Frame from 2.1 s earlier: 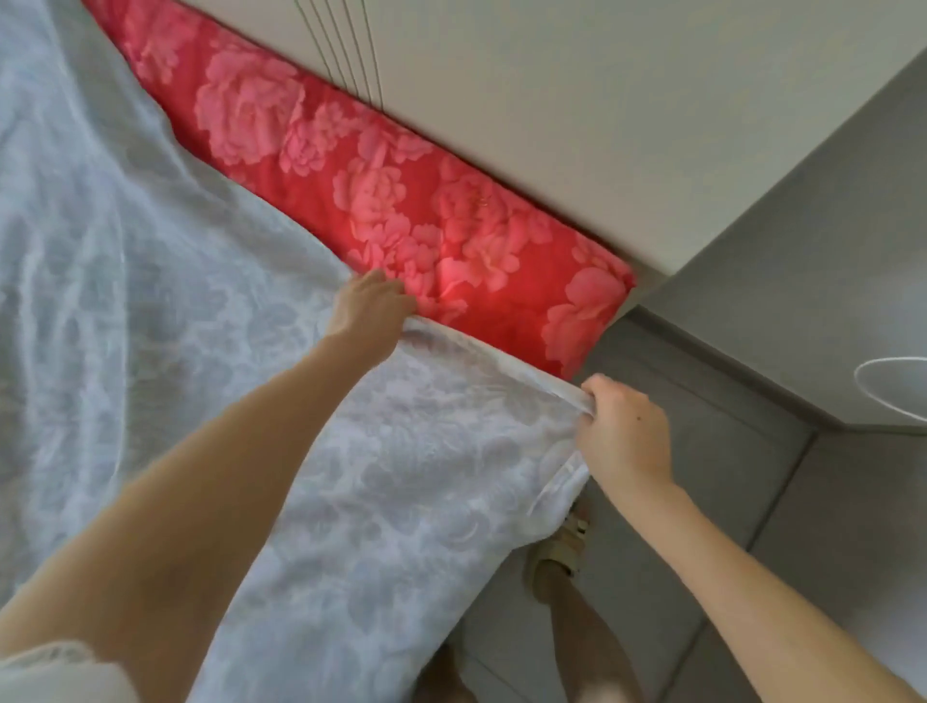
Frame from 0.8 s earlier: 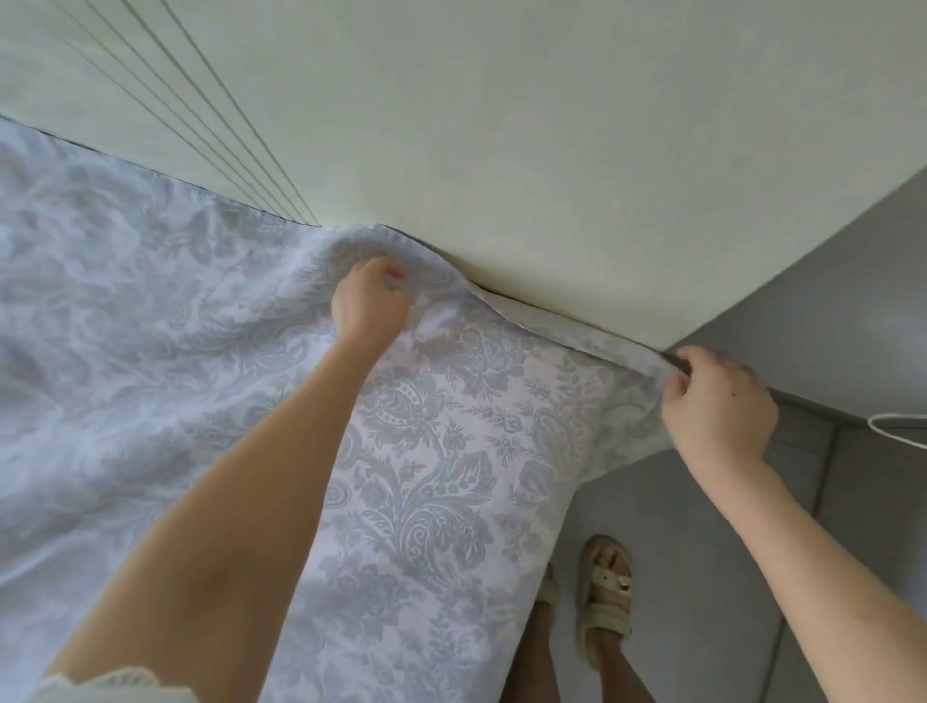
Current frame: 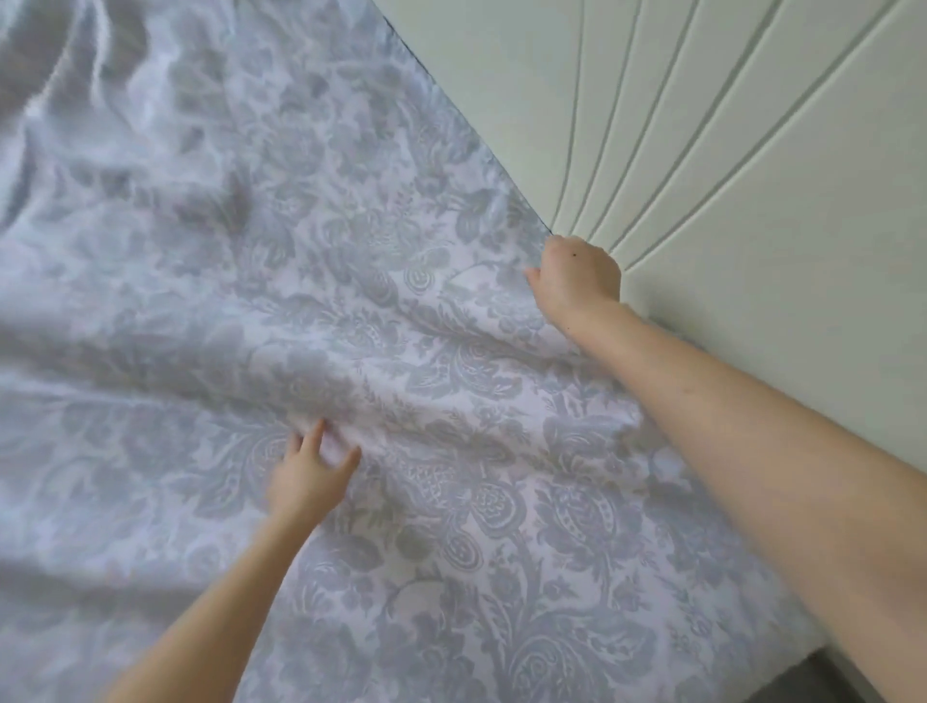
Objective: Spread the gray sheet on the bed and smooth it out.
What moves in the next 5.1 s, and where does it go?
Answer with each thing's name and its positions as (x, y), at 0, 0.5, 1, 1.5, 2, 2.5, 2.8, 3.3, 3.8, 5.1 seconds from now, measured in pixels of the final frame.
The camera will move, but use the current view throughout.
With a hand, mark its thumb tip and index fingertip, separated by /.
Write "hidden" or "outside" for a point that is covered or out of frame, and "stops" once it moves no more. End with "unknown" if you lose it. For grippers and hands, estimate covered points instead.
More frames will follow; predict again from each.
gray floral sheet: (319, 348) (344, 343) (362, 420) (415, 428) (602, 603) (639, 664) (668, 689) (568, 575) (546, 533) (568, 535)
left hand: (359, 442)/(320, 414) (417, 385)/(362, 340) (446, 345)/(396, 289) (618, 476)/(629, 435) (757, 583)/(756, 536) (826, 618)/(823, 591) (849, 637)/(847, 608) (718, 472)/(704, 449) (673, 400)/(629, 371) (680, 399)/(668, 390)
right hand: (550, 263)/(552, 268) (494, 166)/(494, 163) (501, 253)/(480, 206) (784, 568)/(793, 547) outside/(731, 684) outside/(673, 694) outside (845, 601)/(830, 606) (900, 659)/(886, 667) (868, 627)/(855, 617)

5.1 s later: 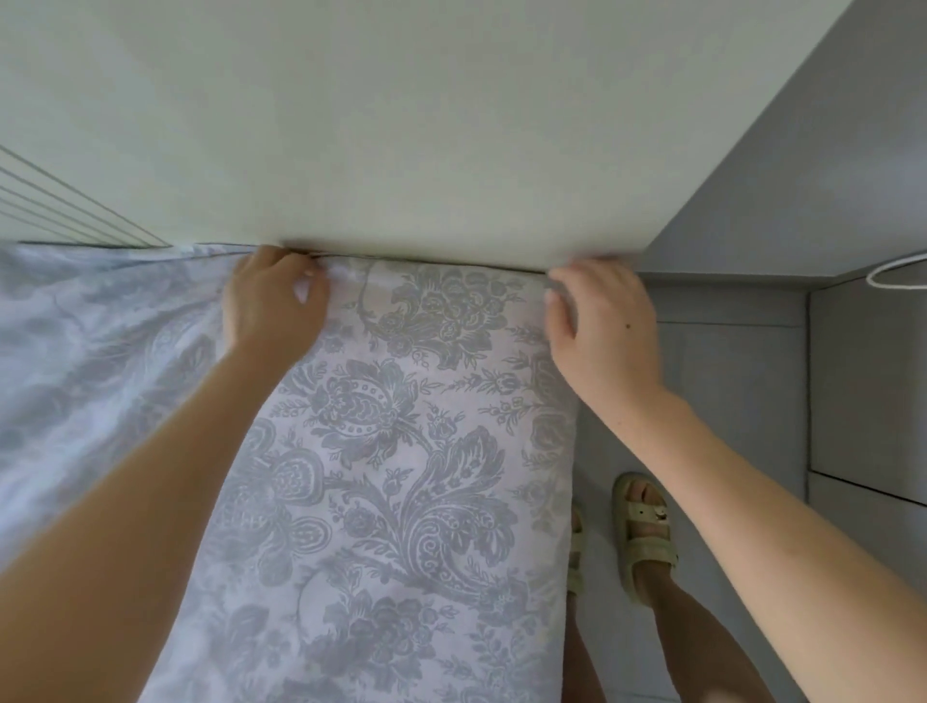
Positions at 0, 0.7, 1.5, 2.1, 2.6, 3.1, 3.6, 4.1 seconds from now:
gray floral sheet: (304, 478) (352, 465) (291, 503) (212, 535) (224, 548) (203, 552) (165, 533) (203, 529)
red floral mattress pad: hidden hidden (281, 238) (197, 246) hidden hidden hidden hidden
left hand: (310, 271)/(310, 270) (486, 294)/(483, 291) (469, 185)/(483, 241) (425, 149)/(437, 256) (472, 188)/(472, 296) (445, 173)/(452, 290) (216, 207)/(217, 253) (385, 198)/(399, 261)
right hand: (560, 286)/(558, 286) (523, 303)/(526, 307) (457, 370)/(488, 333) (485, 212)/(487, 228) (512, 351)/(550, 336) (342, 387)/(421, 347) (397, 399)/(430, 334) (395, 397)/(420, 314)

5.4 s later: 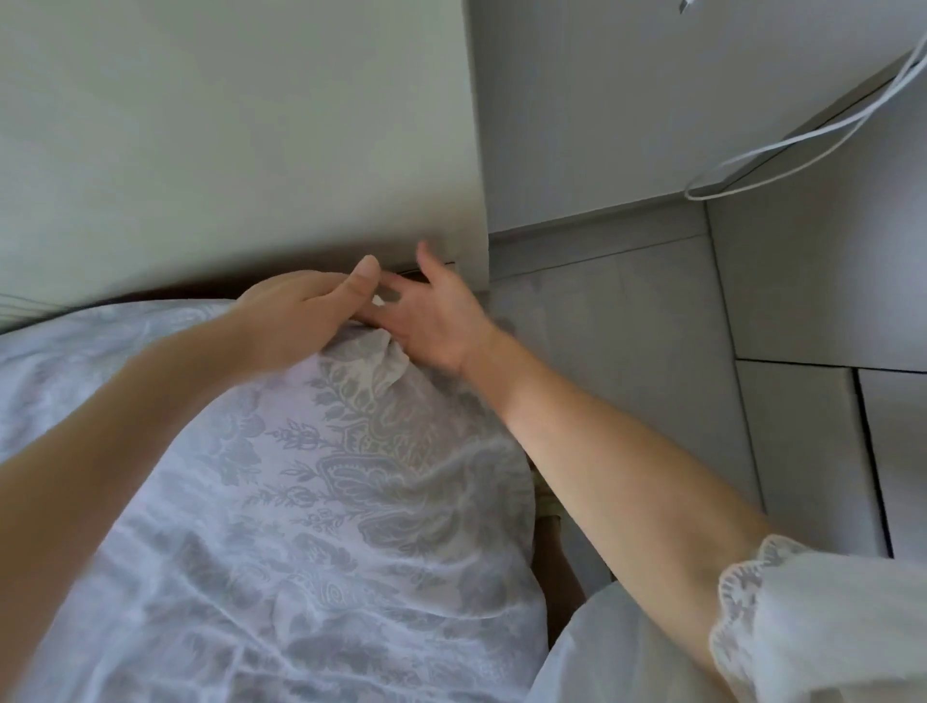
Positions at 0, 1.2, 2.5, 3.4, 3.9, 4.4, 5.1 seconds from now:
gray floral sheet: (290, 507) (327, 465) (191, 491) (183, 473) (216, 461) (269, 460) (361, 460)
left hand: (381, 249)/(395, 316) (442, 245)/(408, 290) (113, 341)/(136, 353) (61, 353)/(34, 342) (75, 354)/(97, 344) (309, 304)/(326, 296) (400, 300)/(398, 276)
right hand: (411, 245)/(356, 282) (472, 299)/(457, 307) (275, 320)/(273, 321) (174, 336)/(193, 310) (169, 343)/(199, 319) (343, 292)/(361, 296) (482, 341)/(494, 320)

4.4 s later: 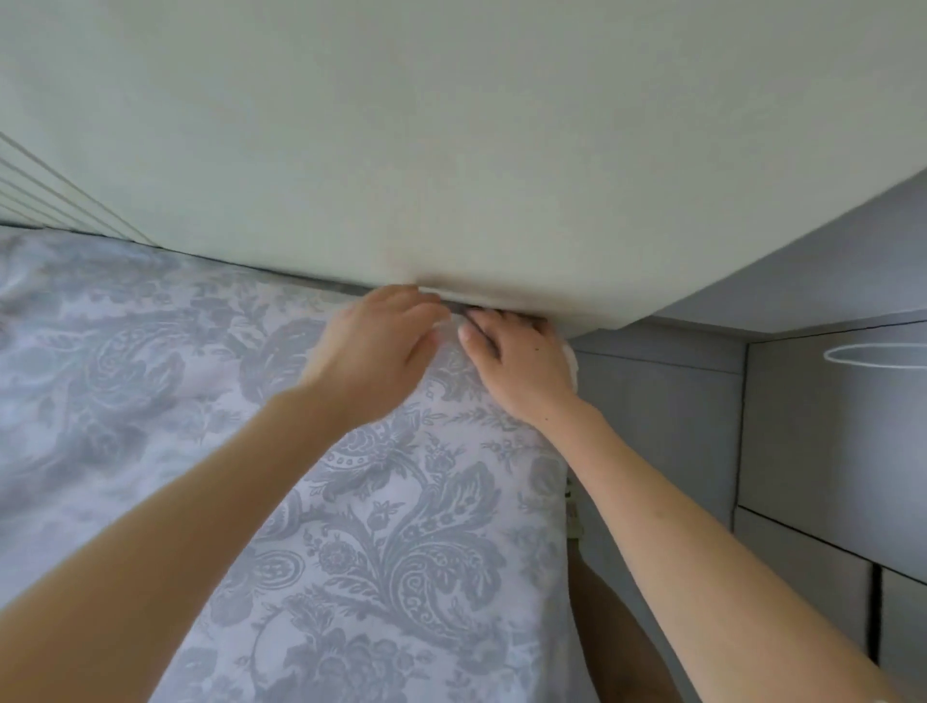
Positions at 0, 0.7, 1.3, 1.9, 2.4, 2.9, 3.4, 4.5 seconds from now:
gray floral sheet: (304, 493) (415, 528) (436, 531) (431, 531) (365, 609) (372, 609) (393, 613) (418, 562)
left hand: (431, 326)/(438, 320) (516, 354)/(512, 325) (582, 402)/(560, 395) (589, 409)/(548, 392) (662, 395)/(630, 384) (570, 498)/(559, 480) (608, 502)/(545, 481) (580, 453)/(561, 442)
right hand: (463, 324)/(460, 330) (589, 431)/(590, 407) (555, 479)/(538, 458) (583, 482)/(513, 504) (584, 518)/(531, 529) (565, 518)/(545, 506) (582, 511)/(540, 514) (575, 473)/(502, 475)

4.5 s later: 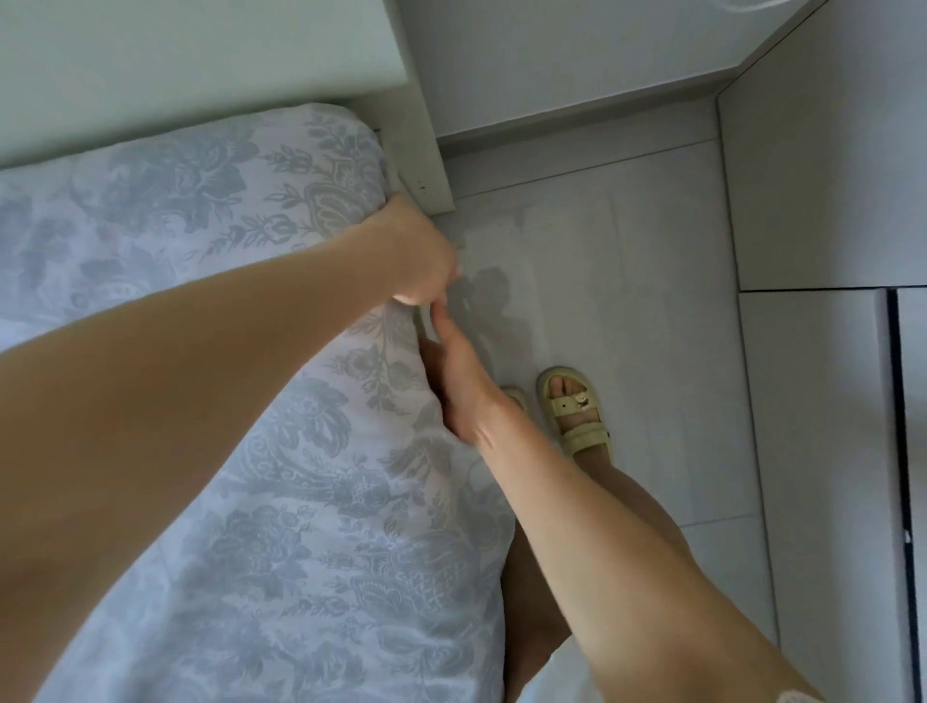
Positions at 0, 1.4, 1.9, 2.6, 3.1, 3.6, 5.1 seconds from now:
gray floral sheet: (290, 435) (93, 544) (141, 551) (141, 551) (141, 551) (141, 551) outside
left hand: (445, 270)/(432, 268) (478, 583)/(471, 548) outside outside outside outside outside
right hand: (440, 292)/(378, 326) (422, 323)/(436, 336) outside outside outside outside outside

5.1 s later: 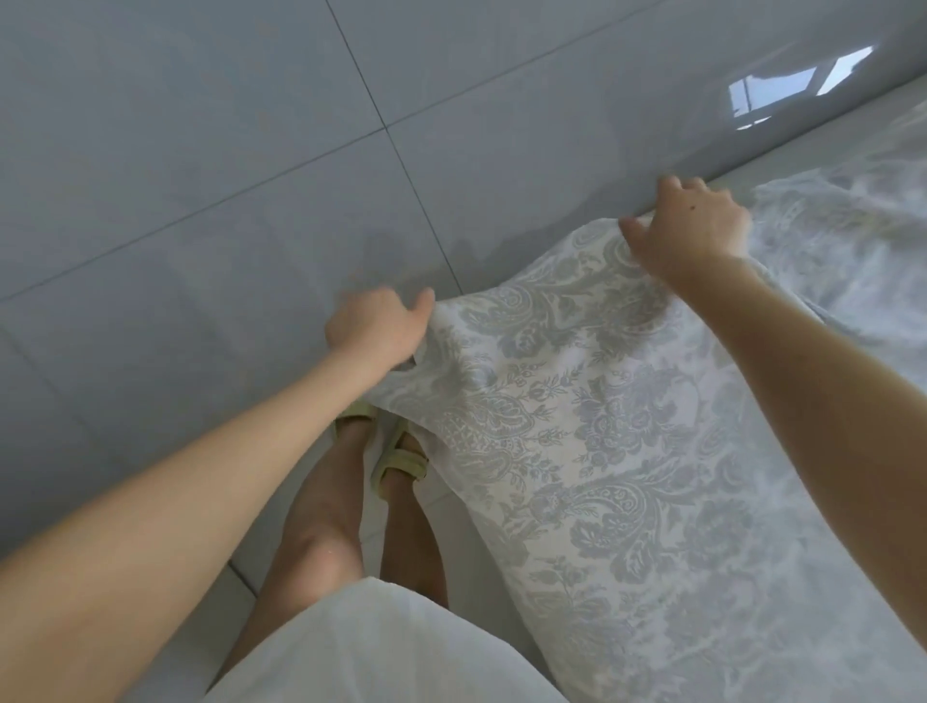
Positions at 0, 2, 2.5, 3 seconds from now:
gray floral sheet: (681, 464) hidden hidden (788, 486)
right hand: (632, 211)/(673, 179) (634, 417)/(640, 407) unknown

